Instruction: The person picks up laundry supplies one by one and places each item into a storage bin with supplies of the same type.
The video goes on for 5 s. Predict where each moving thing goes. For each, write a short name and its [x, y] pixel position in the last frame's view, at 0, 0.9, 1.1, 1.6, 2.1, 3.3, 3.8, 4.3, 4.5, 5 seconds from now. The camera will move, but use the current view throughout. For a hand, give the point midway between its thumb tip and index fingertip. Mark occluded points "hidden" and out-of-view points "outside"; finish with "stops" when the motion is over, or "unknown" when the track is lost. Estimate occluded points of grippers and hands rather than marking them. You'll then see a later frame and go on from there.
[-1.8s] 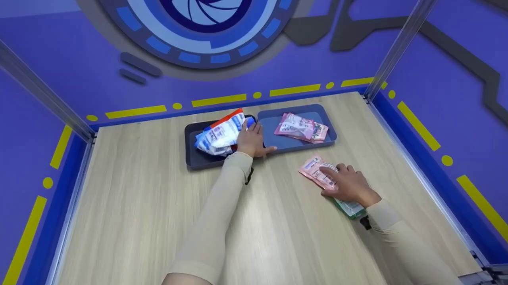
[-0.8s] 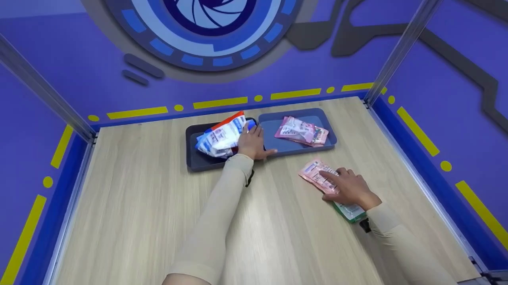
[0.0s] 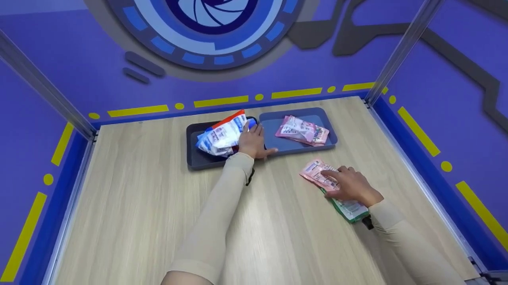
light pink detergent pouch: [322, 177] [323, 175] [324, 174] [326, 172] [326, 167] [323, 150] [319, 146] [317, 142] [316, 141] [316, 137]
right hand: [325, 186] [327, 185] [328, 183] [330, 180] [331, 175] [329, 159] [325, 155] [323, 151] [323, 149] [322, 146]

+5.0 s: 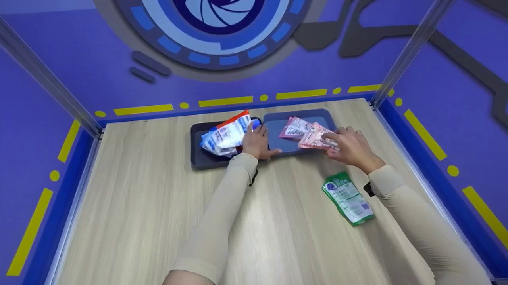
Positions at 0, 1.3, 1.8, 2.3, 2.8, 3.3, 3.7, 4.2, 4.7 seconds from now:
light pink detergent pouch: [320, 139] [320, 130] [318, 126] [317, 123] [316, 121] [315, 122] [314, 123] stops
right hand: [327, 148] [326, 139] [324, 134] [322, 131] [321, 129] [323, 130] [322, 132] stops

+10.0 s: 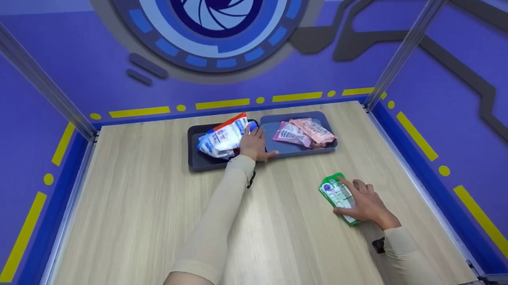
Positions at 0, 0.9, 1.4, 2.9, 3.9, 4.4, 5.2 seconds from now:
green detergent pouch: [342, 198] [341, 198] [339, 198] [339, 198] [341, 196] [343, 195] [342, 180]
right hand: [340, 197] [339, 198] [338, 198] [337, 199] [340, 197] [344, 196] [346, 183]

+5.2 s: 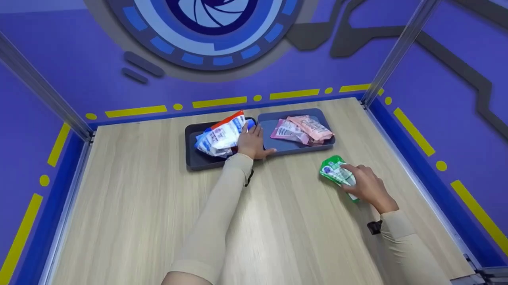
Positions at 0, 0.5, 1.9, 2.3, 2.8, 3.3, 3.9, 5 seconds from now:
green detergent pouch: [341, 177] [340, 170] [332, 146] [326, 141] [316, 133] [312, 130] [306, 127] [292, 126]
right hand: [344, 179] [343, 172] [336, 153] [330, 148] [321, 142] [317, 138] [312, 136] [298, 134]

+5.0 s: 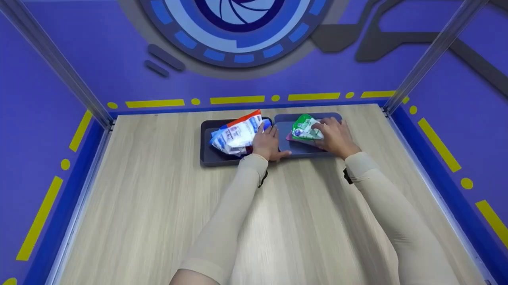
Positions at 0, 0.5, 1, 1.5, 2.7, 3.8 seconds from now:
green detergent pouch: [310, 129] [304, 127] [303, 128] [301, 131] [297, 136] [301, 137]
right hand: [315, 138] [310, 136] [308, 136] [306, 138] [305, 140] [327, 136]

